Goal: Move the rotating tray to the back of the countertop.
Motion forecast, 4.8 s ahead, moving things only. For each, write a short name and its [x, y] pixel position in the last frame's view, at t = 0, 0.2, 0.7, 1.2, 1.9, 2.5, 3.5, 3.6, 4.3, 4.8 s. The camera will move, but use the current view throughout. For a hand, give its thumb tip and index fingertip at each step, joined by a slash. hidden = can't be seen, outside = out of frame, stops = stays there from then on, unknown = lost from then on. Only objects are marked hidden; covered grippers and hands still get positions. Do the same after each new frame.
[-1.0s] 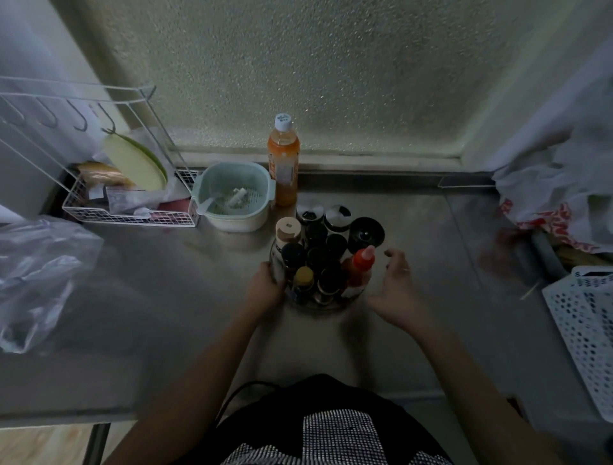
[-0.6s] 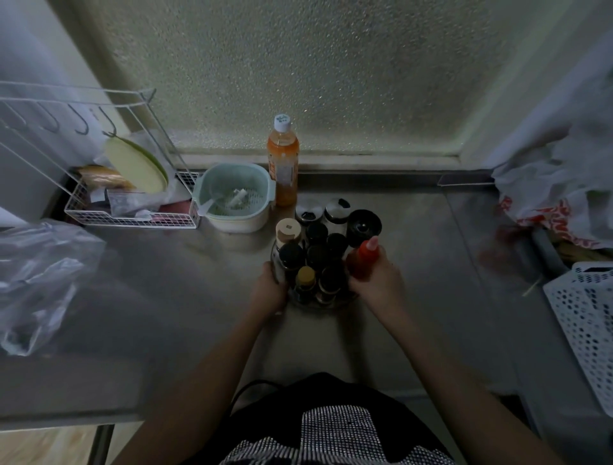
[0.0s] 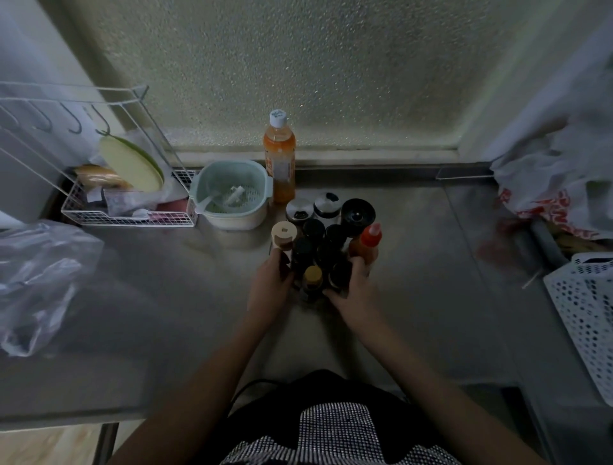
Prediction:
small yellow-capped bottle: [312, 280] [312, 280] [314, 279] [304, 281] [313, 280] [326, 282] [335, 279] stops
dark black-capped bottle: [340, 274] [343, 273] [346, 272] [353, 276] [350, 273] [351, 269] [336, 256] [343, 255] stops
tall dark black-capped bottle: [302, 252] [302, 251] [307, 252] [307, 252] [307, 252] [307, 252] [300, 267] [302, 271] [317, 271] [310, 271]
left hand: [295, 272]/[289, 258] [290, 275]/[287, 272] [303, 283]/[297, 277] [315, 295]/[311, 276] [316, 293]/[309, 274] [314, 298]/[314, 280] [298, 287]/[290, 270] [299, 288]/[292, 267] [315, 284]/[304, 277] [308, 289]/[300, 274]
right hand: [322, 291]/[343, 263] [331, 283]/[345, 257] [336, 287]/[353, 238] [339, 286]/[353, 254] [340, 282]/[348, 249] [342, 279]/[346, 249] [323, 267]/[330, 238] [327, 277]/[341, 254] [326, 289]/[348, 262] [330, 292]/[348, 265]

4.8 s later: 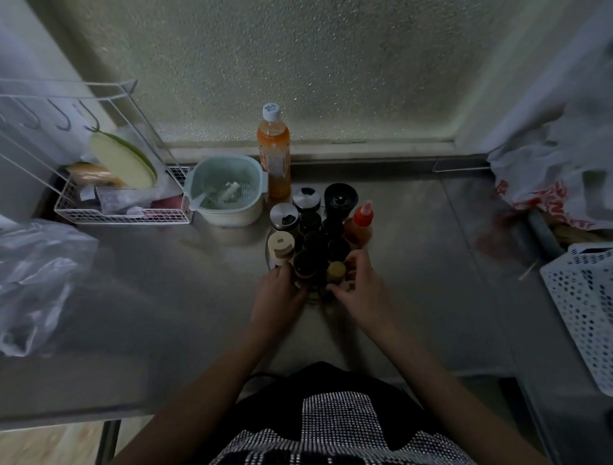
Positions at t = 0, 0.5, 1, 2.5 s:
round rotating tray of condiment bottles: [316, 259] [316, 259] [316, 259] [328, 198]
red-capped sauce bottle: [360, 223] [360, 223] [360, 223] [369, 139]
small yellow-capped bottle: [336, 274] [332, 270] [332, 272] [336, 219]
dark black-capped bottle: [338, 249] [338, 249] [338, 249] [348, 189]
tall dark black-capped bottle: [306, 266] [309, 266] [308, 269] [315, 212]
left hand: [305, 284]/[296, 269] [306, 289]/[300, 282] [287, 286]/[278, 282] [308, 216]/[291, 201]
right hand: [326, 286]/[344, 260] [322, 284]/[342, 268] [369, 277]/[371, 272] [353, 217]/[357, 215]

